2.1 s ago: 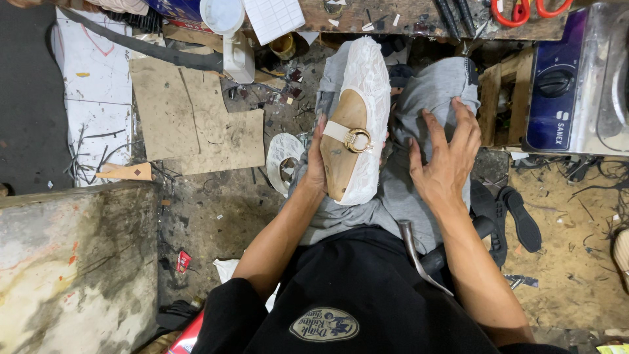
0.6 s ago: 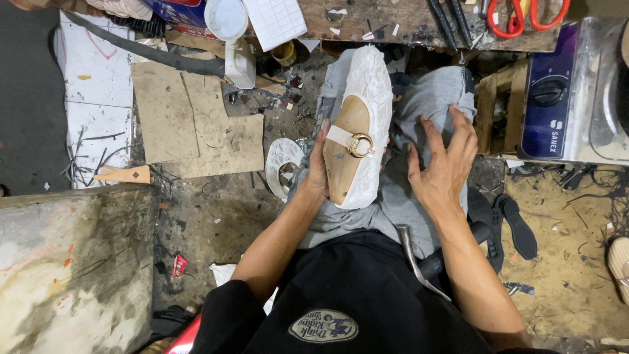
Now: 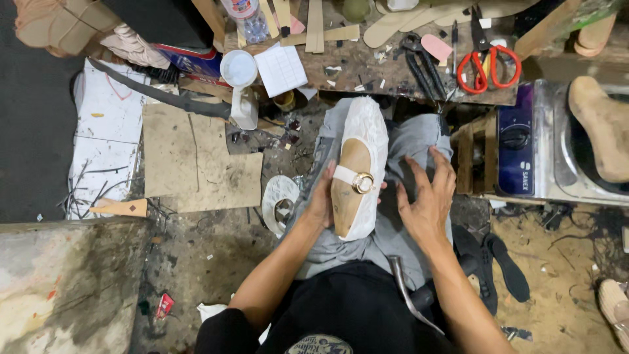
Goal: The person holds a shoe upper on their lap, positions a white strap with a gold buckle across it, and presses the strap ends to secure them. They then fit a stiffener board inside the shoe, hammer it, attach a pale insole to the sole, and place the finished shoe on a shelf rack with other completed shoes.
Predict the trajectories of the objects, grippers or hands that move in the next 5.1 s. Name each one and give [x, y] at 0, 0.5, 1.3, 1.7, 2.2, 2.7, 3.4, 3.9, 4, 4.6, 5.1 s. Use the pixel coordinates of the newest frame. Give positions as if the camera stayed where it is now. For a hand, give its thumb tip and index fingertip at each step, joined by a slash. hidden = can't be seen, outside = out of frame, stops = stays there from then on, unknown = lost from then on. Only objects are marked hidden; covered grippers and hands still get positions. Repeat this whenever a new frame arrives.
white lace shoe with gold buckle on a wooden last: [360, 169] [384, 168] [411, 194] [411, 194] [415, 196] [408, 196] [394, 186] [377, 192] [377, 193] [375, 138] [382, 151]
left hand: [327, 162]/[373, 166] [341, 188]/[348, 152] [421, 178]/[422, 152] [422, 180]/[423, 152] [428, 182]/[431, 155] [418, 167]/[428, 142] [377, 134]/[391, 117] [326, 122]/[376, 134] [327, 122]/[376, 134] [353, 146]/[405, 146] [356, 155]/[397, 145]
right hand: [400, 186]/[410, 159] [410, 197]/[407, 171] [418, 196]/[391, 199] [417, 192]/[394, 199] [420, 194]/[400, 196] [416, 204]/[391, 193] [418, 201]/[393, 188] [394, 229]/[409, 215] [396, 228]/[411, 214] [421, 210]/[425, 186] [372, 224]/[421, 184]

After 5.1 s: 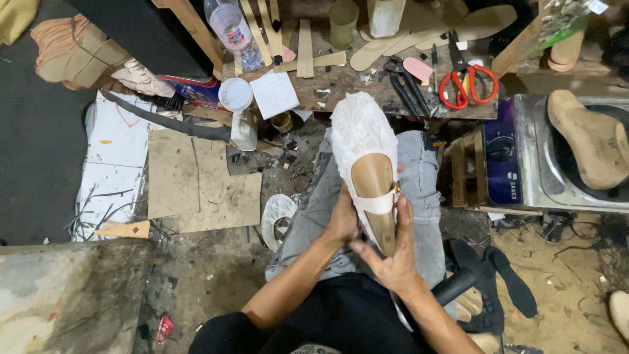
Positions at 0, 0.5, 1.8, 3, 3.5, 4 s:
white lace shoe with gold buckle on a wooden last: [369, 169] [360, 191] [389, 182] [387, 171] stops
tan cardboard stiffener strip: [307, 49] [307, 49] [307, 49] [305, 43] [308, 41] [330, 60]
left hand: [345, 173]/[384, 164] [321, 114]/[382, 133] [375, 154]/[386, 139] [314, 55]/[308, 51] [309, 57]/[302, 51] [315, 91]/[312, 84]
right hand: [362, 240]/[405, 199] [356, 246]/[390, 215] [412, 223]/[372, 215] [426, 204]/[421, 199] [421, 205]/[416, 200] [432, 194]/[430, 186]

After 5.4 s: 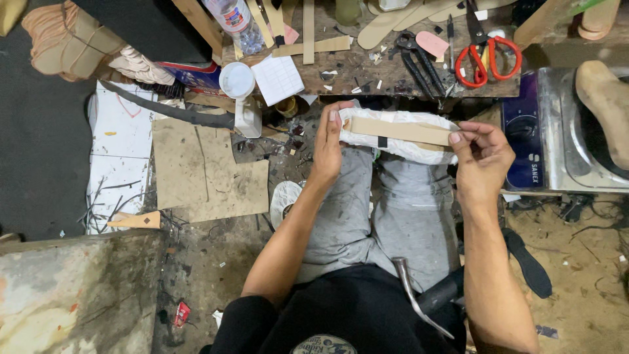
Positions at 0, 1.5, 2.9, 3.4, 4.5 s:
metal cobbler's hammer with black handle: [430, 301] [488, 175] [551, 181] [507, 206] [392, 164]
left hand: [336, 114]/[350, 106] [358, 116]/[348, 103] [370, 142]/[346, 101] stops
right hand: [453, 134]/[463, 126] [444, 189]/[444, 184] [492, 199]/[482, 189] [438, 205]/[431, 192] [380, 176]/[383, 168]

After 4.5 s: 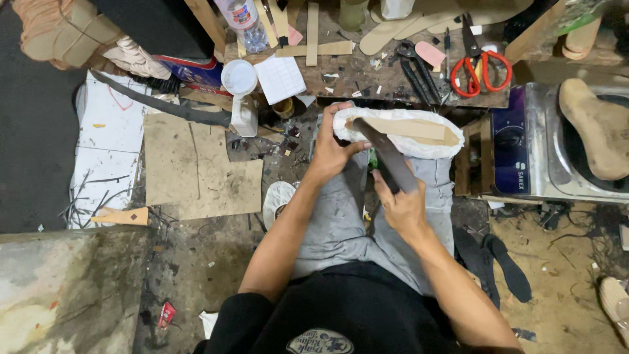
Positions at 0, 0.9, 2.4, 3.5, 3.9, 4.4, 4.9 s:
white lace shoe with gold buckle on a wooden last: [401, 134] [393, 130] [386, 143] [385, 136] [374, 166] [362, 195] [363, 188]
metal cobbler's hammer with black handle: [391, 165] [437, 182] [428, 290] [431, 323] stops
left hand: [370, 143]/[349, 105] [353, 115]/[348, 105] [320, 119]/[338, 107] [386, 175]/[365, 93] [374, 194]/[362, 124] [328, 162]/[372, 158] [324, 121]/[384, 125]
right hand: [380, 176]/[382, 169] [415, 182]/[425, 179] [453, 267]/[452, 266] [378, 192]/[426, 131] [358, 192]/[392, 144] [353, 252]/[373, 215] [366, 251]/[393, 226]

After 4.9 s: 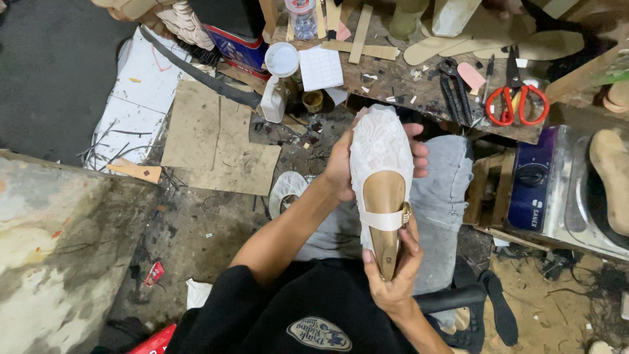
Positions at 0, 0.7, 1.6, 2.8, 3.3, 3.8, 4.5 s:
white lace shoe with gold buckle on a wooden last: [382, 187] [390, 187] [386, 140] [428, 158] [429, 163] [420, 169] [410, 148]
left hand: [360, 114]/[417, 130] [363, 120]/[412, 127] [387, 215]/[369, 151] [406, 233]/[394, 171] [394, 213]/[391, 166] [388, 208]/[390, 167] [388, 197]/[383, 163]
right hand: [370, 250]/[403, 230] [379, 248]/[413, 228] [436, 351]/[444, 335] [461, 158]/[428, 139] [463, 165]/[432, 147] [455, 166]/[430, 152] [457, 158]/[446, 140]

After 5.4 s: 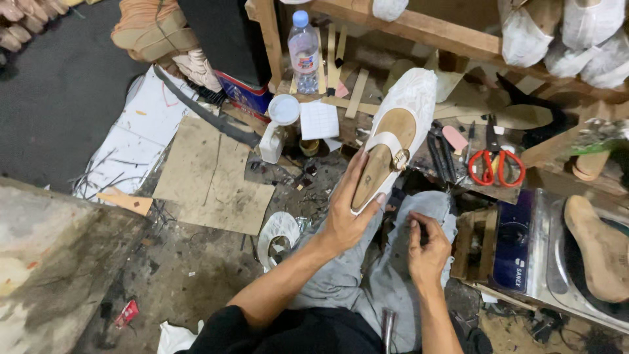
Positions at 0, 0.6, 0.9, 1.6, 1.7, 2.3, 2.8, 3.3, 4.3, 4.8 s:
white lace shoe with gold buckle on a wooden last: [395, 138] outside outside outside outside outside outside outside hidden hidden
metal cobbler's hammer with black handle: [388, 334] [388, 334] [388, 334] [388, 334] [380, 319] [383, 310] [320, 134] [315, 113] [290, 77] [296, 78]
left hand: [382, 194]/[365, 151] [454, 3]/outside [430, 56]/[425, 12] [339, 210]/[342, 180] [333, 207]/[334, 178] [327, 198]/[325, 173] [320, 200]/[317, 177] [247, 174]/[242, 162] [203, 63]/[197, 58] unknown
right hand: [416, 221]/[414, 215] [410, 221]/[409, 215] [411, 221]/[410, 214] [443, 261]/[446, 254] [438, 282]/[442, 276] [436, 299]/[449, 286] [396, 148]/[406, 130] [394, 144]/[400, 128] [391, 147]/[396, 140] [390, 148]/[397, 140]

